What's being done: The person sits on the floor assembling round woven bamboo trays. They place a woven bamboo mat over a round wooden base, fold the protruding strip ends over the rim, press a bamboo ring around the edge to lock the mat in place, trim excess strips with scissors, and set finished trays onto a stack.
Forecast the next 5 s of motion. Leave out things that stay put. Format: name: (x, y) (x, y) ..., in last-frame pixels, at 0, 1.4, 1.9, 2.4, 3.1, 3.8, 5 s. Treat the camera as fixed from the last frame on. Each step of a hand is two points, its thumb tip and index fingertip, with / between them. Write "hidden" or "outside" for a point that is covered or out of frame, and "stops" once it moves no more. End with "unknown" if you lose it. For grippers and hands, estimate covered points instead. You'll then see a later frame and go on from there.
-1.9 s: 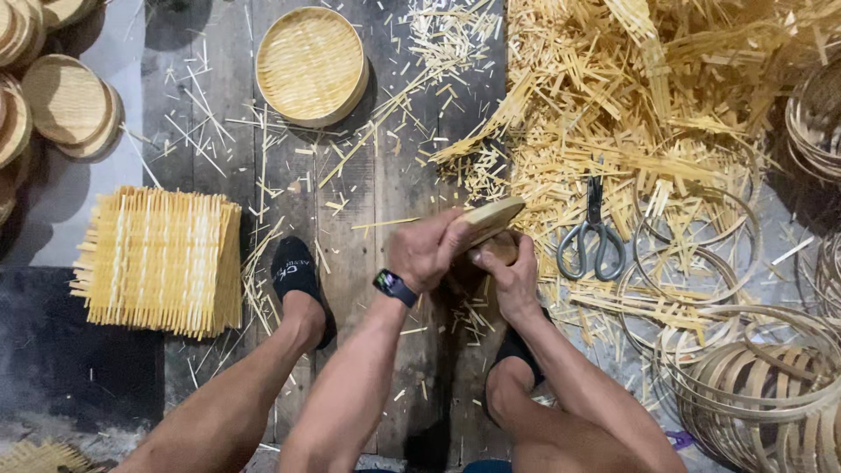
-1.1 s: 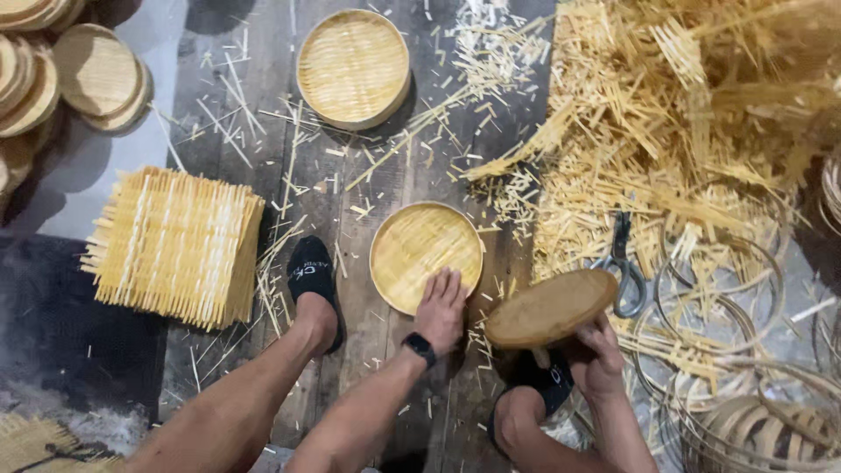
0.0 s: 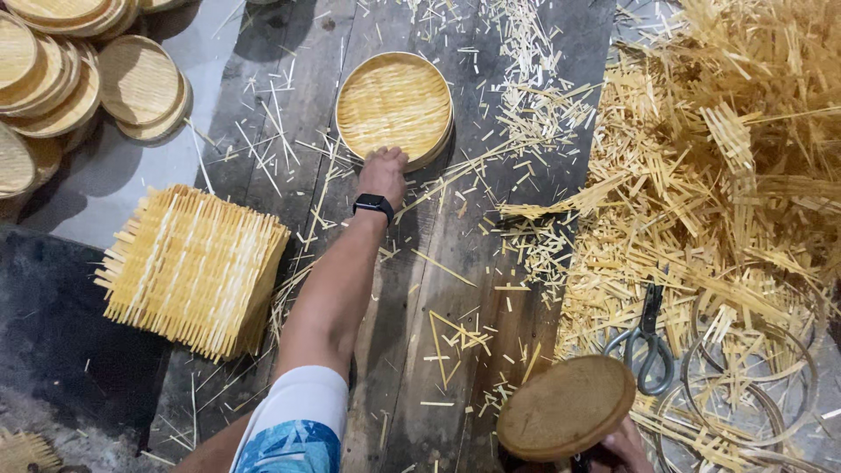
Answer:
round wooden base with handle: (566, 407) (499, 333) hidden hidden hidden hidden hidden
woven bamboo mat with white stripes: (188, 269) (296, 228) (520, 341) (520, 340) (507, 325) (488, 324) (510, 331)
pale square woven bamboo mat: hidden hidden (420, 232) (377, 251) (199, 355) stops
thin bamboo ring: hidden hidden hidden hidden hidden (747, 441) outside
left hand: (398, 165)/(403, 153) (358, 344)/(353, 298) (426, 303)/(396, 300) (368, 326)/(367, 307) (454, 314)/(447, 301) (428, 305)/(396, 282) (519, 319)/(534, 397)
right hand: (605, 428)/(598, 383) (601, 367)/(571, 358) (567, 359)/(574, 341) (571, 357)/(572, 341) (557, 346)/(569, 342) (706, 400)/(741, 398) (544, 429)/(553, 411)

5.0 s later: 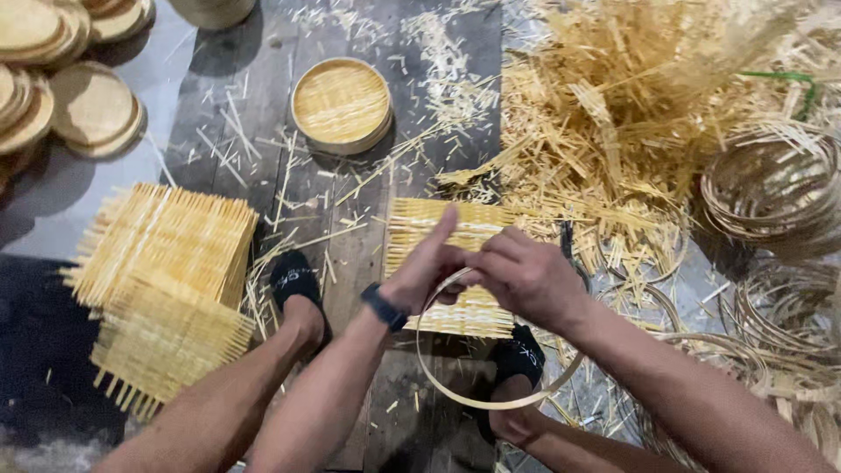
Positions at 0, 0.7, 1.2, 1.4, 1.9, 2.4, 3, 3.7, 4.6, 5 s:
woven bamboo mat with white stripes: (449, 267) (449, 267) (449, 267) (449, 267) (449, 267) (449, 267) (449, 267) (467, 254) (449, 261) (449, 267)
thin bamboo ring: (501, 334) (473, 294) (459, 272) (448, 258) (447, 271) (448, 272) (449, 273) (458, 264) (450, 266) (449, 271)
left hand: (446, 212)/(465, 269) (413, 210)/(432, 228) (396, 216)/(398, 240) (378, 219)/(392, 225) (398, 262)/(394, 255) (399, 262)/(392, 256) (400, 264)/(393, 259) (449, 220)/(449, 217) (449, 210)/(441, 222) (449, 216)/(439, 224)
right hand: (471, 276)/(474, 262) (525, 198)/(527, 199) (536, 216)/(524, 239) (515, 243)/(509, 240) (499, 265)/(503, 255) (499, 265)/(504, 260) (501, 264)/(506, 262) (438, 315)/(435, 271) (471, 217)/(471, 224) (474, 218)/(479, 238)

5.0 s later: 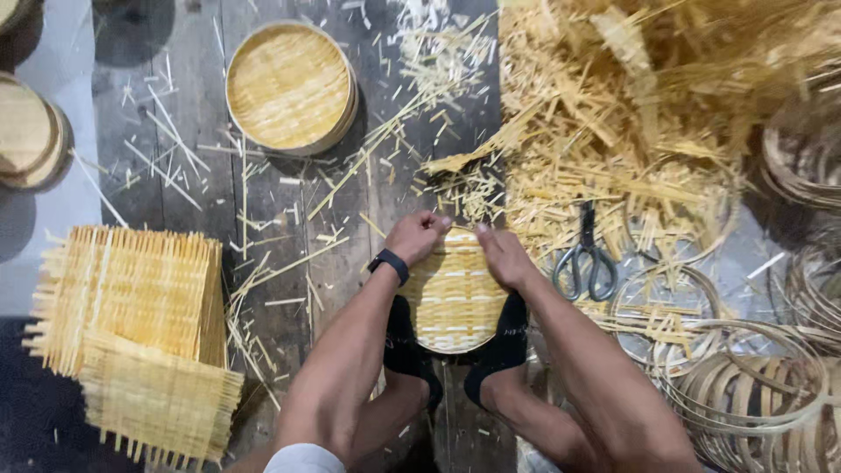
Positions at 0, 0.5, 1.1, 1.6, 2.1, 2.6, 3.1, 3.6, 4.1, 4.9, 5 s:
round wooden base with handle: hidden hidden hidden (473, 247) (453, 269) (453, 281) (454, 280) (464, 282) stops
woven bamboo mat with white stripes: (455, 289) (444, 283) (445, 272) (484, 258) (443, 277) (440, 289) (447, 284) (455, 287) stops
thin bamboo ring: (455, 289) (446, 280) (446, 269) hidden hidden hidden hidden hidden hidden hidden hidden
large metal scissors: (585, 256) (585, 256) (585, 256) (585, 256) (582, 246) (582, 299) (556, 294) (537, 285) (536, 274) (529, 266) (520, 262)
left hand: (448, 221)/(438, 228) (392, 246)/(399, 243) (399, 222)/(371, 215) (463, 280)/(470, 258) (485, 296)/(438, 237) (469, 325)/(467, 254) (467, 315)/(460, 255) (469, 309)/(473, 257) (458, 315)/(477, 269) (489, 308)/(452, 263) (485, 310)/(453, 263)
right hand: (480, 223)/(488, 242) (403, 227)/(425, 219) (425, 204)/(436, 196) (615, 265)/(622, 257) (561, 275)/(599, 255) (558, 308)/(565, 322) (533, 301)/(538, 318) (537, 305)/(562, 297) (540, 289)/(562, 271) (535, 284)/(559, 257) (524, 280)/(548, 254)

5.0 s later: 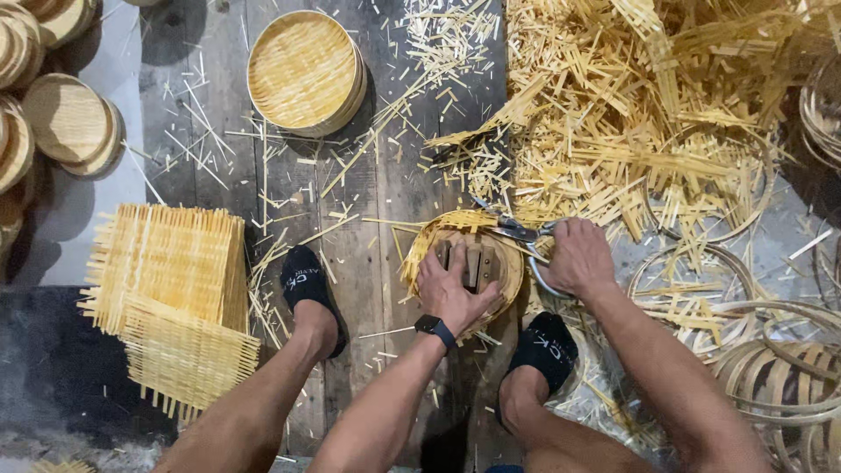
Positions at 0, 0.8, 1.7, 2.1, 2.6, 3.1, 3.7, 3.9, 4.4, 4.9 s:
large metal scissors: (531, 239) (540, 246) (544, 247) (541, 245) (534, 241) (534, 250) (534, 245) (525, 243) (526, 242) (589, 227)
left hand: (494, 288)/(462, 241) (481, 305)/(454, 234) (461, 315)/(478, 243) (486, 282)/(434, 232) (457, 312)/(467, 240) (487, 293)/(474, 243) (475, 304)/(492, 279) (464, 317)/(488, 291) (484, 313)/(483, 311) (435, 221)/(421, 215)
right hand: (537, 260)/(563, 234) (555, 257)/(572, 237) (574, 257)/(577, 239) (554, 263)/(570, 239) (545, 259)/(571, 236) (551, 247)/(565, 234) (557, 256)/(576, 242) (536, 255)/(555, 230) (541, 258)/(561, 240) (568, 267)/(619, 236)

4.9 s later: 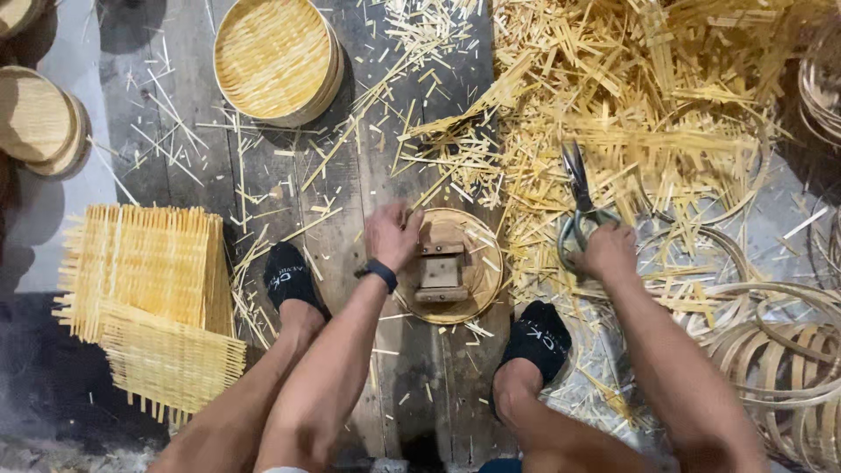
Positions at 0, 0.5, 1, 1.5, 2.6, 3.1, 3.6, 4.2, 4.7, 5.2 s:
round wooden base with handle: (447, 267) (447, 267) (462, 278) (465, 262) (461, 257) (492, 249) (475, 256) (562, 252) (559, 259) (558, 264)
woven bamboo mat with white stripes: (448, 267) (468, 279) (461, 276) (467, 261) (454, 250) (480, 230) (470, 237) (405, 251) (269, 54) (269, 41)
left hand: (422, 210)/(408, 204) (464, 218)/(449, 217) (418, 255)/(414, 254) (418, 267)/(426, 262) (431, 284)/(422, 255) (470, 251)/(459, 225) (426, 211)/(427, 226) (462, 278)/(447, 249) (299, 144)/(306, 120) (297, 114)/(294, 87)
right hand: (561, 252)/(612, 219) (503, 249)/(515, 253) (511, 273)/(508, 271) (513, 281)/(504, 279) (489, 295)/(541, 236) (473, 284)/(535, 222) (468, 293)/(515, 233) (592, 270)/(614, 245) (598, 279)/(619, 254) (593, 286)/(617, 257)

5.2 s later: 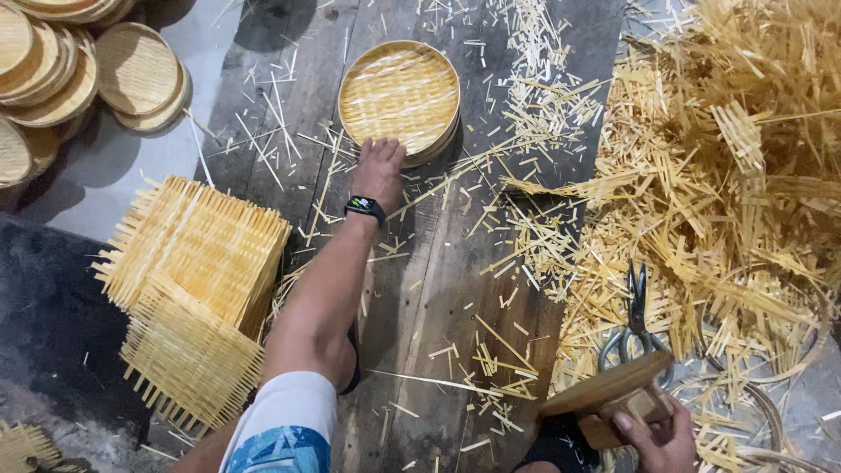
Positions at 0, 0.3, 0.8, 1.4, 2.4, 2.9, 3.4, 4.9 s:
round wooden base with handle: (610, 392) (559, 364) (490, 312) (490, 312) (490, 312) (490, 312) hidden hidden
pale square woven bamboo mat: (191, 355) (191, 355) (191, 355) (191, 355) (191, 355) (40, 289) (501, 305) (483, 341)
left hand: (395, 166)/(403, 143) (494, 285)/(500, 292) (415, 171)/(410, 138) (391, 163)/(406, 147) (258, 295)/(173, 261) (100, 314)/(74, 314) (468, 387)/(495, 358) (421, 299)/(397, 272)
right hand: (626, 417)/(653, 392) (615, 375)/(589, 347) (551, 389)/(542, 379) (554, 401)/(544, 390) (555, 376)/(545, 369) (553, 371)/(544, 365) (560, 327)/(558, 319) outside

